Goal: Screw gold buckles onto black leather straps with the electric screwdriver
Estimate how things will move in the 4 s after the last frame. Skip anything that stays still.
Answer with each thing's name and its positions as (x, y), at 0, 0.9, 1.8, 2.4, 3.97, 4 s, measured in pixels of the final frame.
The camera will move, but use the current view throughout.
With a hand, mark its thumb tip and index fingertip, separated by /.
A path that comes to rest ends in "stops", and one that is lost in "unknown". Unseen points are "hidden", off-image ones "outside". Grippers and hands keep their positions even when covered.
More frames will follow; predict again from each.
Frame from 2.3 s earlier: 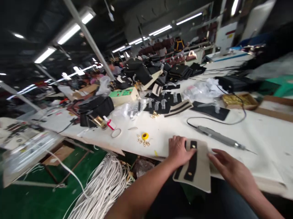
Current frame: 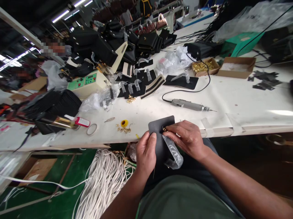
black and beige leather panel with strap: (165, 146) (167, 148) (160, 135) (162, 137) outside outside
left hand: (155, 133)/(156, 142) (154, 129)/(156, 127) (154, 131)/(157, 128) (157, 132)/(160, 137) (160, 120)/(161, 122) (160, 120)/(161, 123)
right hand: (166, 134)/(167, 130) (175, 123)/(177, 118) (169, 154)/(167, 149) (170, 157)/(163, 157) outside (291, 38)/(291, 45)

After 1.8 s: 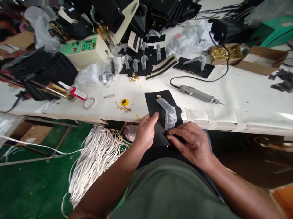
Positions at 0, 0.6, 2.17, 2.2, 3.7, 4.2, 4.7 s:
black and beige leather panel with strap: (163, 118) (165, 120) outside outside hidden hidden hidden
black and beige leather panel with strap: (163, 68) (163, 68) (163, 68) (163, 68) (115, 137) (119, 143) (122, 139)
left hand: (159, 112)/(161, 111) (161, 114)/(163, 120) (166, 103)/(164, 107) (166, 103)/(165, 107) unknown
right hand: (170, 137)/(170, 132) (171, 140)/(164, 139) outside outside (110, 143)/(109, 139) (129, 114)/(129, 111) (129, 111)/(131, 110)

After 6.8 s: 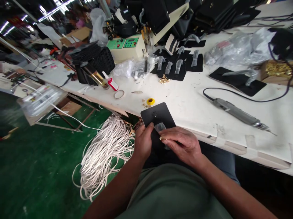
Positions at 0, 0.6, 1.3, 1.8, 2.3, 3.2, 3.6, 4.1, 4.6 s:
black and beige leather panel with strap: (158, 131) (165, 132) (166, 133) (167, 133) (167, 131) (175, 132) (197, 144) (208, 132) (204, 125)
small gold buckle: (161, 139) (165, 119) (168, 124) (168, 124) (168, 126) hidden hidden hidden hidden
right hand: (163, 141)/(160, 139) (168, 122)/(167, 121) (169, 126)/(170, 129) (171, 126)/(171, 130) (169, 129)/(169, 130) (179, 141)/(174, 132) (201, 122)/(199, 129) (213, 113)/(214, 117) (204, 106)/(208, 111)

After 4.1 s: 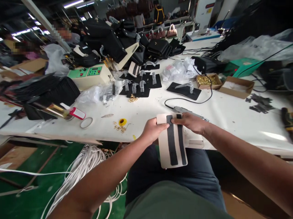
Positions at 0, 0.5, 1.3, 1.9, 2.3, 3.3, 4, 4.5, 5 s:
black and beige leather panel with strap: (172, 141) (171, 133) (172, 153) (170, 160) (171, 158) (169, 156) (171, 157) (171, 160) (172, 160)
left hand: (169, 125)/(167, 122) (165, 120)/(160, 109) (165, 133)/(165, 123) (167, 139)/(167, 132) (167, 139)/(167, 133) (166, 135)/(168, 132) (166, 136)/(167, 132) (169, 138)/(169, 133) (169, 138)/(168, 133)
right hand: (170, 123)/(174, 125) (167, 117)/(171, 120) (167, 130)/(169, 133) (168, 136)/(171, 139) (168, 135)/(171, 138) (182, 126)/(184, 129) (221, 98)/(221, 97) unknown

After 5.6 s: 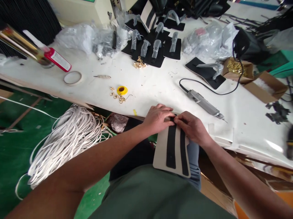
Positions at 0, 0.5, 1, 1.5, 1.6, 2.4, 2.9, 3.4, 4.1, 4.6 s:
grey electric screwdriver: (205, 104) (205, 104) (205, 104) (205, 104) (202, 102) (224, 100) (214, 102) (213, 103) (210, 102) (210, 100)
right hand: (175, 120)/(175, 122) (174, 119)/(174, 120) (173, 118)/(177, 121) (184, 113)/(183, 115) (196, 106)/(199, 101) (194, 101)/(196, 110) (183, 103)/(185, 115) (183, 105)/(185, 113) (179, 106)/(183, 115) (194, 99)/(188, 110)

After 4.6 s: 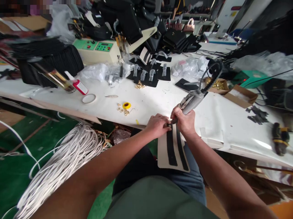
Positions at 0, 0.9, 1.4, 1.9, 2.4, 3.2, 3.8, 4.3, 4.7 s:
grey electric screwdriver: (189, 104) (194, 117) stops
black and beige leather panel with strap: (172, 146) (160, 146) (134, 153) (137, 154) (134, 153) (140, 144) (168, 157) (171, 162) (170, 164)
small gold buckle: hidden hidden hidden hidden (129, 112) (149, 128) (172, 153) (173, 156) (172, 158)
left hand: (170, 129)/(170, 124) (144, 139)/(144, 132) (135, 157)/(131, 141) (135, 155)/(135, 153) (131, 153)/(132, 151) (138, 144)/(140, 143) (163, 158)/(169, 155) (165, 165)/(171, 165) (165, 166)/(171, 164)
right hand: (177, 104)/(177, 114) (179, 151)/(177, 143) (136, 155)/(134, 156) (129, 112)/(129, 113) (130, 113)/(129, 113) (149, 129)/(149, 124) (175, 154)/(171, 152) (175, 157)/(171, 156) (174, 160)/(170, 159)

